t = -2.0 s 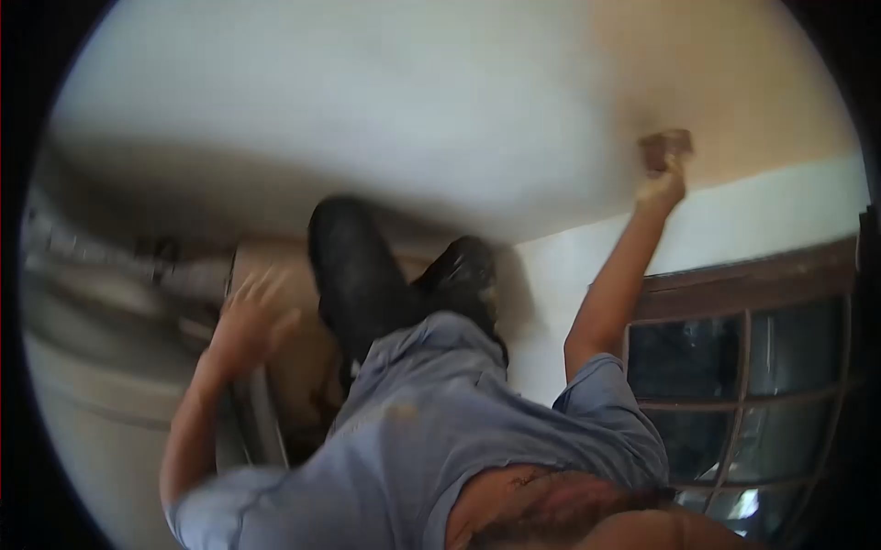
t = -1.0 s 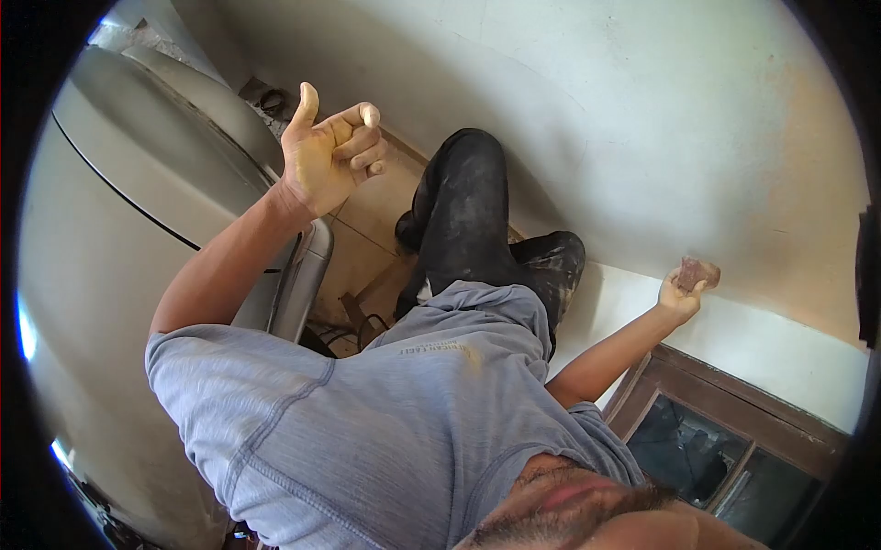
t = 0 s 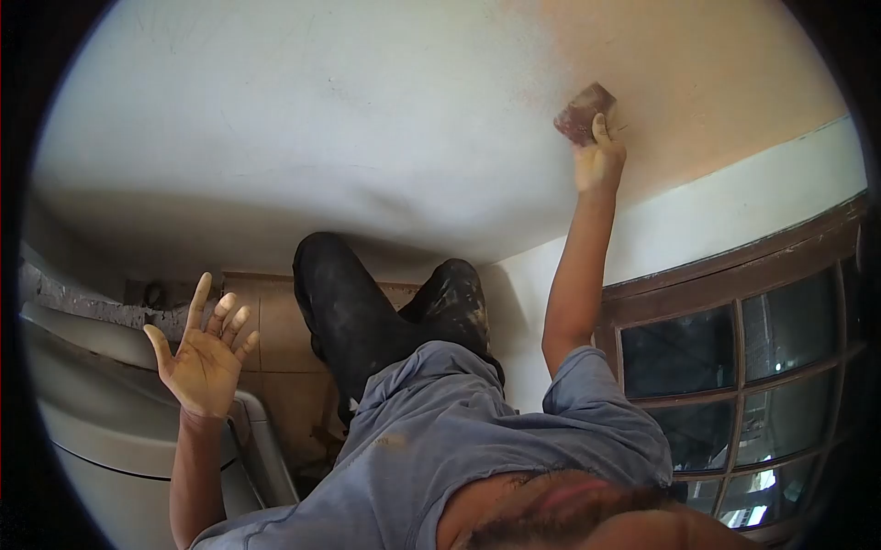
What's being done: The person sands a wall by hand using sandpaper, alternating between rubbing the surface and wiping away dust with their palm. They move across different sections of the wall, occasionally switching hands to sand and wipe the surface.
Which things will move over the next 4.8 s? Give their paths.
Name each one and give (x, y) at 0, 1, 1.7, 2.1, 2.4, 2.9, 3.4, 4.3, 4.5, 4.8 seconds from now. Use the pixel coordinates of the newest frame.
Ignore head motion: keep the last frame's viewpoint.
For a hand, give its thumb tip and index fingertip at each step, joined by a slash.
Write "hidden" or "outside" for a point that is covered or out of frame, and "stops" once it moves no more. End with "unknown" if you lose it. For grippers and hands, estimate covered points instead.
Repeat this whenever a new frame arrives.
folded piece of sandpaper: (584, 113) (564, 2) (680, 138) (659, 152) (642, 163) (647, 202) (646, 210) (652, 193) (654, 189) hidden
left hand: (145, 323)/(209, 275) (147, 320)/(219, 287) (372, 288)/(344, 223) unknown
right hand: (603, 118)/(599, 102) (539, 0)/outside (672, 119)/(677, 109) unknown

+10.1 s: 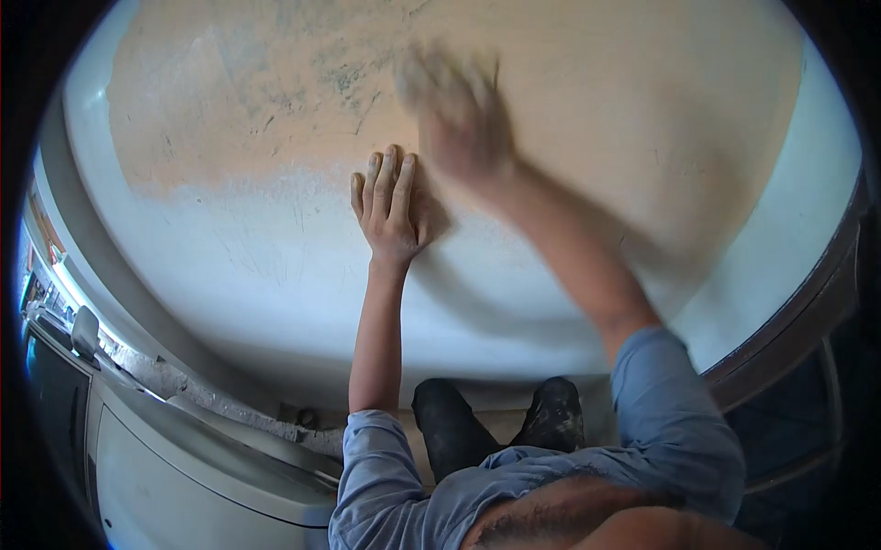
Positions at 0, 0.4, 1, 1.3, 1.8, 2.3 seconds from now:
folded piece of sandpaper: (446, 80) (512, 66) (598, 59) (646, 75) (660, 167) (666, 239)

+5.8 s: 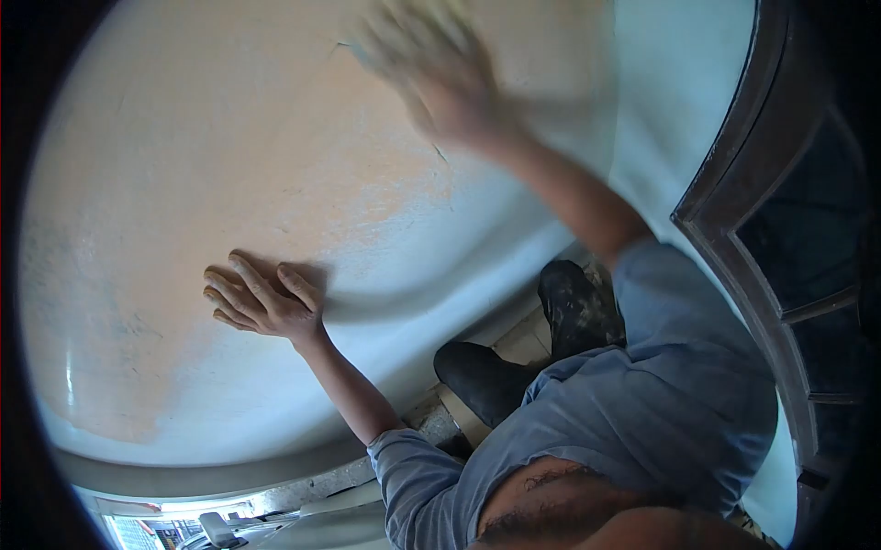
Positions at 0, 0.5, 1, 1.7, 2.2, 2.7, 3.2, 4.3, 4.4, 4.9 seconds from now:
folded piece of sandpaper: (405, 36) hidden hidden (304, 249) (157, 207) hidden hidden hidden (184, 24) outside
right hand: (404, 85)/(372, 67) (292, 93)/(257, 64) unknown

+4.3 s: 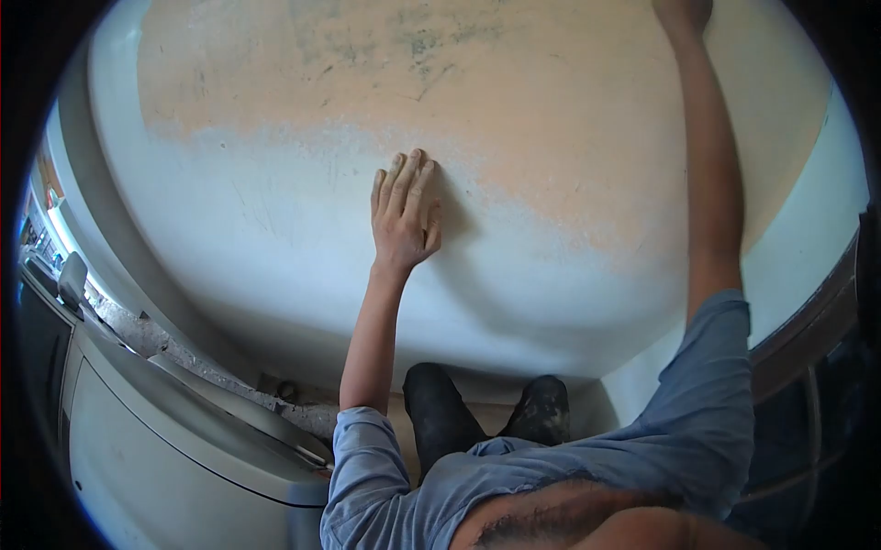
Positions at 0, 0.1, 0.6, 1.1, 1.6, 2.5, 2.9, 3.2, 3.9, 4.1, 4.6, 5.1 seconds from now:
folded piece of sandpaper: hidden (665, 64) (693, 78) hidden hidden (687, 231) (743, 221) (779, 184) (783, 147) (700, 241) (606, 338) (607, 369)
left hand: (430, 200)/(431, 165) (434, 200)/(431, 163) (447, 196)/(437, 158) (515, 189)/(501, 145) (521, 188)/(501, 145) unknown
right hand: outside (643, 67)/(650, 41) (675, 82)/(680, 67) (721, 73)/(726, 54) (682, 36)/(687, 6) (675, 238)/(686, 218) (737, 217)/(751, 199) (766, 186)/(778, 176) (779, 136)/(781, 128) (684, 243)/(697, 224) (617, 334)/(603, 327) (617, 362)/(600, 364)

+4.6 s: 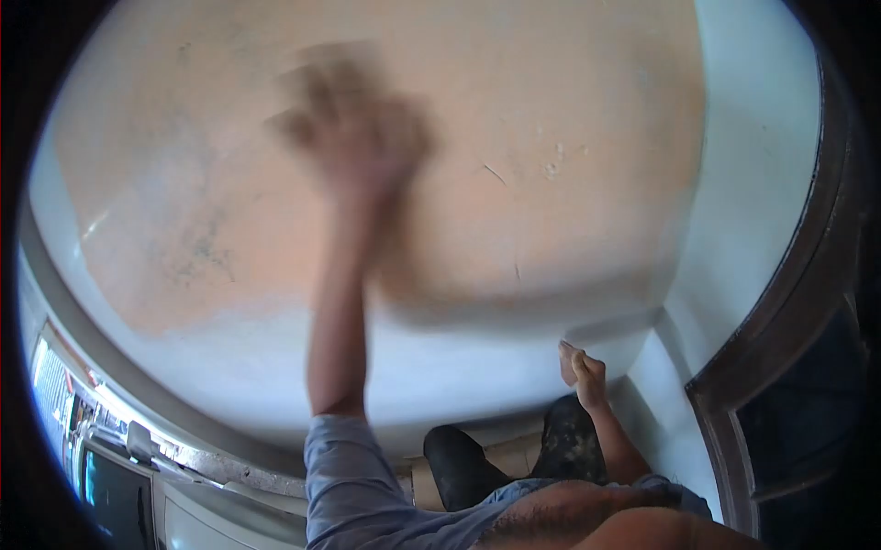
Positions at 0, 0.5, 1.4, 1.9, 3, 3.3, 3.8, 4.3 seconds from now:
folded piece of sandpaper: (569, 360) (588, 388) (620, 413) (580, 409) (536, 453) (526, 456) (501, 450) (427, 445)
left hand: (405, 106)/(349, 55) outside (640, 297)/(658, 271) (595, 185)/(583, 131) (500, 348)/(554, 307) (432, 344)/(383, 324) (369, 479)/(372, 468) (350, 514)/(345, 509)
right hand: (576, 352)/(565, 347) (596, 377)/(581, 385) (631, 407)/(618, 410) (590, 401)/(576, 401) (543, 447)/(540, 462) (523, 459)/(517, 453) (501, 436)/(500, 439) (431, 441)/(432, 445)

